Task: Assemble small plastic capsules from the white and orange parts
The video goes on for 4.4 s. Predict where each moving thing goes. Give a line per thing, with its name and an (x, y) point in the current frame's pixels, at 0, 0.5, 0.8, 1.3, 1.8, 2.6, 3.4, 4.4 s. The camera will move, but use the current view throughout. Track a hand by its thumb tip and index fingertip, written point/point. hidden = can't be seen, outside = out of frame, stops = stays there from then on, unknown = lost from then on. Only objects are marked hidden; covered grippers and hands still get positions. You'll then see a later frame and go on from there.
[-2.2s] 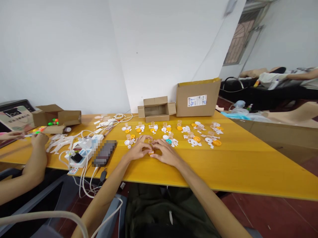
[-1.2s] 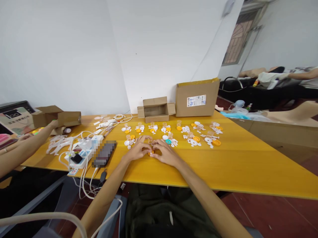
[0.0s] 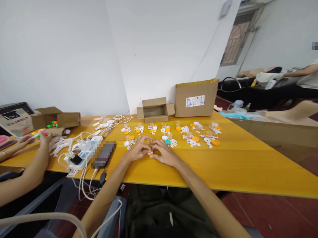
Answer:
right hand: (149, 157)/(150, 153) (149, 156)/(150, 153) (150, 156)/(148, 152) (149, 156)/(148, 152) (149, 156)/(148, 153) (150, 153)/(152, 153) (154, 154)/(152, 153) (157, 153)/(150, 152)

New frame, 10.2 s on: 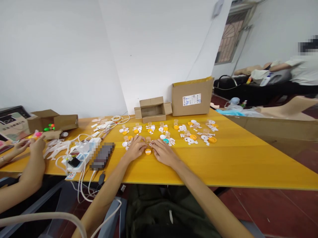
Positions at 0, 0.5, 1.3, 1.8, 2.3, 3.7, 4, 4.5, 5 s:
left hand: (145, 146)/(148, 149) (150, 153)/(149, 151) (152, 156)/(152, 152) (154, 157)/(152, 152) (153, 156)/(152, 149) (152, 155)/(152, 152) (152, 154)/(153, 152) (150, 153)/(153, 150) (147, 153)/(153, 149)

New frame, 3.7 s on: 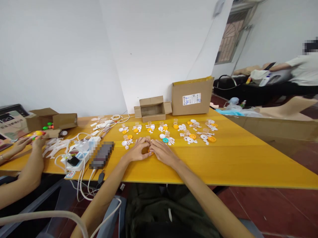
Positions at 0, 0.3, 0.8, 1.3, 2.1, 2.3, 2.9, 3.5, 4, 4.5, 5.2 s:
left hand: (151, 154)/(151, 152) (151, 153)/(152, 151) (149, 152)/(153, 149) (146, 152)/(152, 148) (143, 147)/(147, 147) (145, 147)/(147, 149) (146, 146)/(146, 149) (146, 145)/(145, 149) (145, 142)/(146, 146) (148, 145)/(149, 148) (149, 146)/(149, 150)

